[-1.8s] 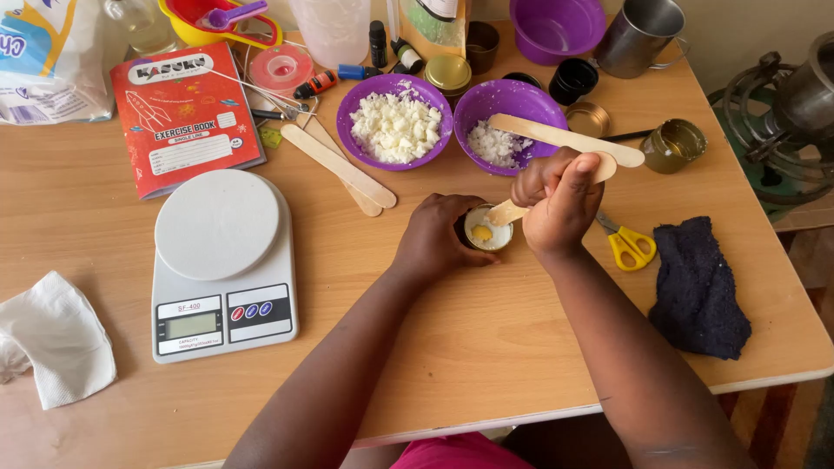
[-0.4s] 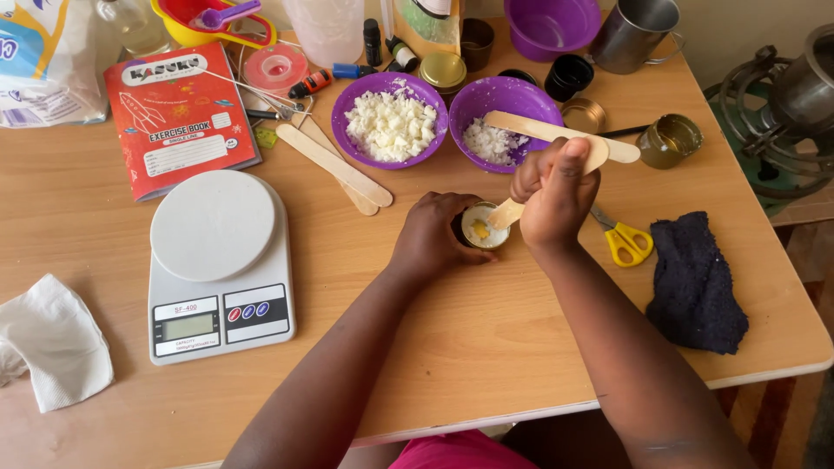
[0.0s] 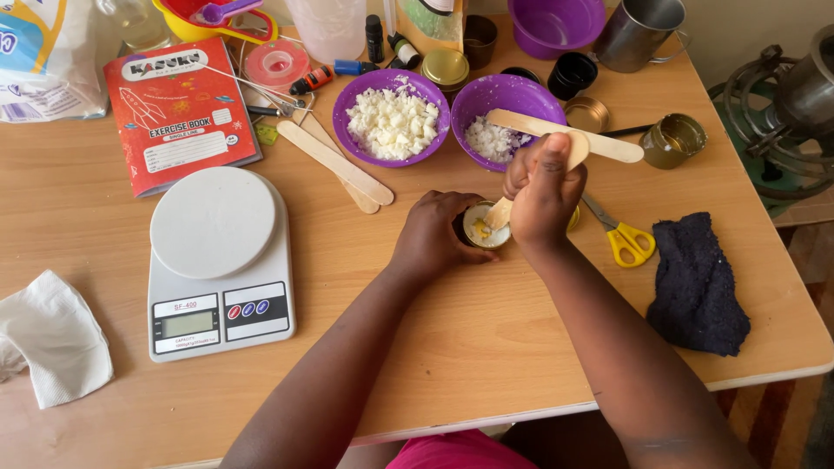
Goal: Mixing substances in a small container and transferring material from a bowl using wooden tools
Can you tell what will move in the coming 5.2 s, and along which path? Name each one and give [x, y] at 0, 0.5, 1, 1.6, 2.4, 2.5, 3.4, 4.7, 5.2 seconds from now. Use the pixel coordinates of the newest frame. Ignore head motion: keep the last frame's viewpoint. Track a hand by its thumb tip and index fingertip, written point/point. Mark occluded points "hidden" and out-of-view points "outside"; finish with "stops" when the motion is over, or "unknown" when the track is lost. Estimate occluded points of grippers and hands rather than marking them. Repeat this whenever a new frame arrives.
small gold tin with white wax: [486, 227] [485, 226] [486, 226] [484, 226] [488, 227] [491, 227] [519, 96] [525, 101] [460, 126]
wide wooden craft stick: [536, 182] [548, 183] [550, 182] [534, 195] [553, 179] [553, 182] [590, 149] [580, 153] [604, 137]
left hand: [494, 260]/[483, 200] [496, 260]/[485, 199] [496, 259]/[486, 201] [496, 259]/[484, 199] [496, 259]/[488, 200] [499, 260]/[492, 198] [490, 118]/[538, 77] [510, 107]/[552, 85] [477, 159]/[440, 101]
right hand: [563, 137]/[534, 176] [583, 147]/[549, 183] [594, 142]/[556, 178] [550, 163]/[528, 200] [588, 128]/[556, 178] [552, 148]/[542, 188] [571, 133]/[560, 136] [562, 134]/[553, 142] [620, 108]/[593, 131]

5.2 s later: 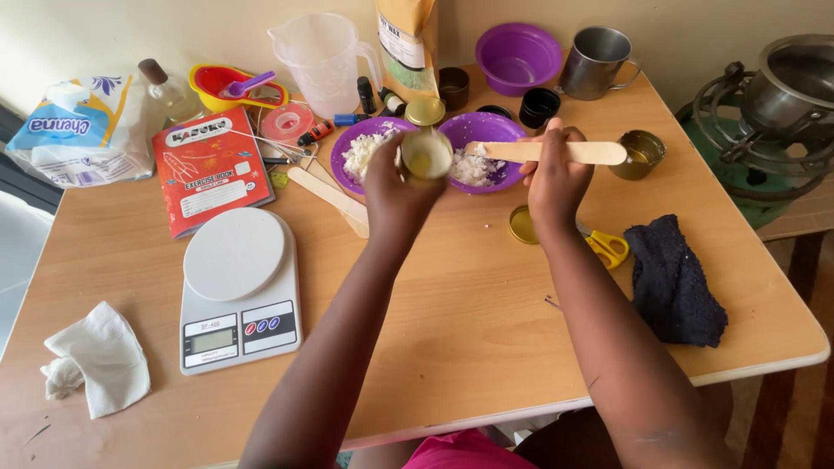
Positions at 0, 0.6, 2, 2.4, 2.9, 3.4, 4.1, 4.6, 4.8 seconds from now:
small gold tin with white wax: [426, 155] [469, 214] [451, 139] [454, 129] [456, 219] [445, 239] [448, 245] stops
wide wooden craft stick: [546, 152] [531, 157] [544, 145] [536, 153] [553, 145] [491, 177] [496, 198] [480, 205] [478, 203]
left hand: [442, 180]/[409, 136] [492, 237]/[463, 192] [438, 157]/[457, 113] [438, 150]/[461, 99] [474, 242]/[453, 201] [457, 271]/[446, 217] [450, 290]/[453, 211] [455, 281]/[453, 225] [454, 281]/[453, 225]
right hand: [553, 127]/[536, 148] [531, 136]/[522, 147] [556, 133]/[540, 127] [540, 134]/[526, 137] [561, 125]/[544, 125] [477, 160]/[473, 179] [494, 154]/[491, 204] [471, 170]/[474, 214] [471, 168]/[475, 209]

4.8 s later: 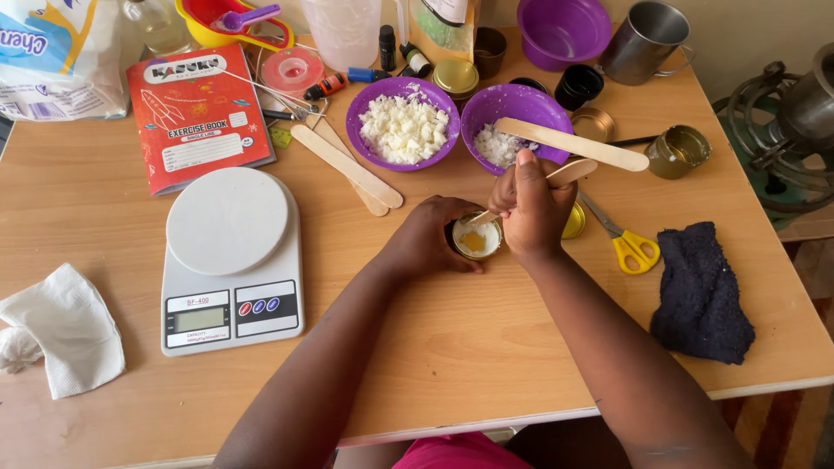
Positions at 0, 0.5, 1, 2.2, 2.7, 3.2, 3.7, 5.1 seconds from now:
wide wooden craft stick: [526, 194] [526, 186] [522, 184] [535, 192] [560, 183] [541, 190] [533, 176] [526, 190]
right hand: [524, 153]/[522, 201] [516, 146]/[521, 193] [511, 143]/[523, 191] [524, 165]/[535, 207] [578, 136]/[561, 188] [541, 145]/[534, 197] [524, 134]/[533, 185] [504, 169]/[514, 205]

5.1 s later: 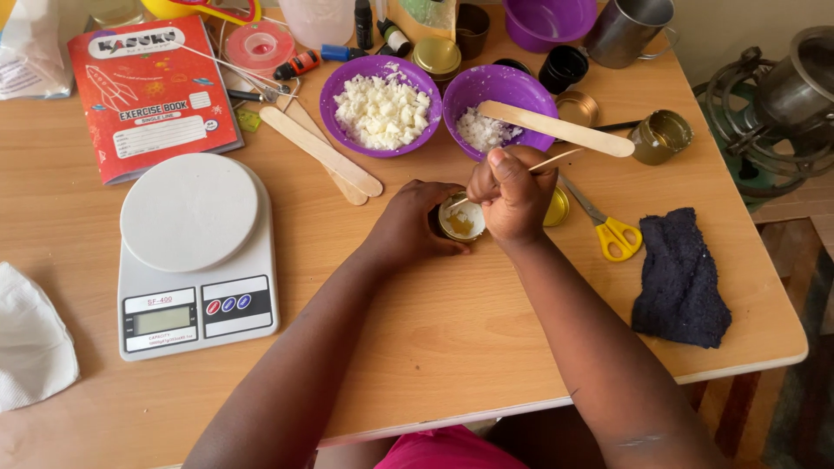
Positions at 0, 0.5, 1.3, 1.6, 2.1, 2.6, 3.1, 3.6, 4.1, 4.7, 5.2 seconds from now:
wide wooden craft stick: [513, 177] [509, 171] [534, 180] [537, 184] [532, 191] [510, 201] [513, 194] [522, 175] [531, 165] [531, 176] [532, 177]
right hand: [491, 155]/[501, 194] [485, 158]/[504, 188] [523, 145]/[525, 189] [528, 149]/[527, 191] [518, 160]/[517, 205] [488, 173]/[491, 215] [490, 163]/[491, 206] [504, 138]/[503, 184] [522, 129]/[527, 171] [511, 149]/[525, 191] [511, 151]/[524, 190]

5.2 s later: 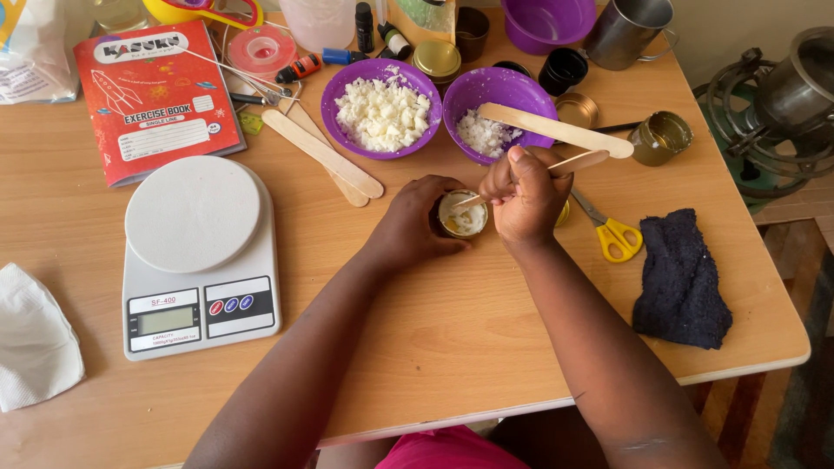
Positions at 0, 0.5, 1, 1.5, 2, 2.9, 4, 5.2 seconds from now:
wide wooden craft stick: [530, 179] [521, 185] [534, 178] [526, 168] [533, 179] [540, 173] [532, 185] [515, 167]
right hand: [510, 153]/[523, 191] [499, 156]/[510, 196] [517, 148]/[523, 190] [507, 137]/[517, 177] [514, 146]/[519, 189] [523, 137]/[531, 185] [508, 156]/[518, 197] [491, 137]/[498, 180]

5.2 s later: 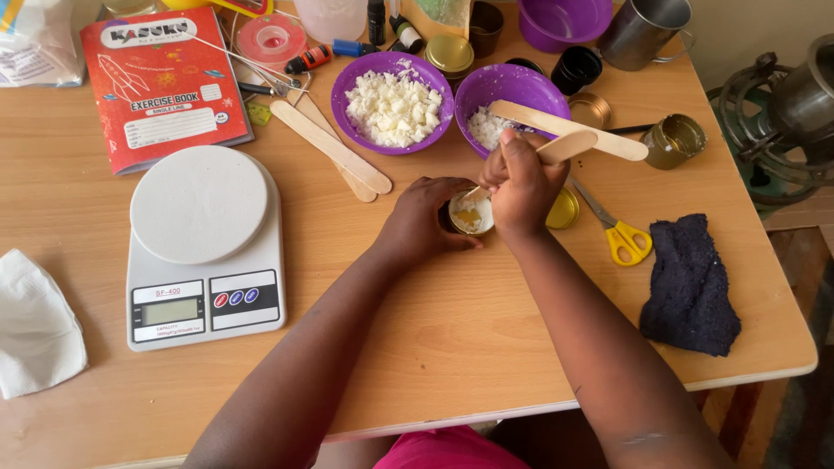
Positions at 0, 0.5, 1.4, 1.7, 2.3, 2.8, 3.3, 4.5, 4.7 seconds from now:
wide wooden craft stick: [529, 167] [532, 169] [531, 190] [521, 184] [537, 188] [533, 191] [539, 190] [507, 208] [518, 189]
right hand: [506, 135]/[511, 179] [507, 147]/[525, 187] [510, 166]/[514, 204] [494, 163]/[502, 202] [516, 165]/[520, 202] [509, 169]/[510, 205] [511, 169]/[513, 205] [478, 177]/[489, 215] [481, 159]/[487, 202]

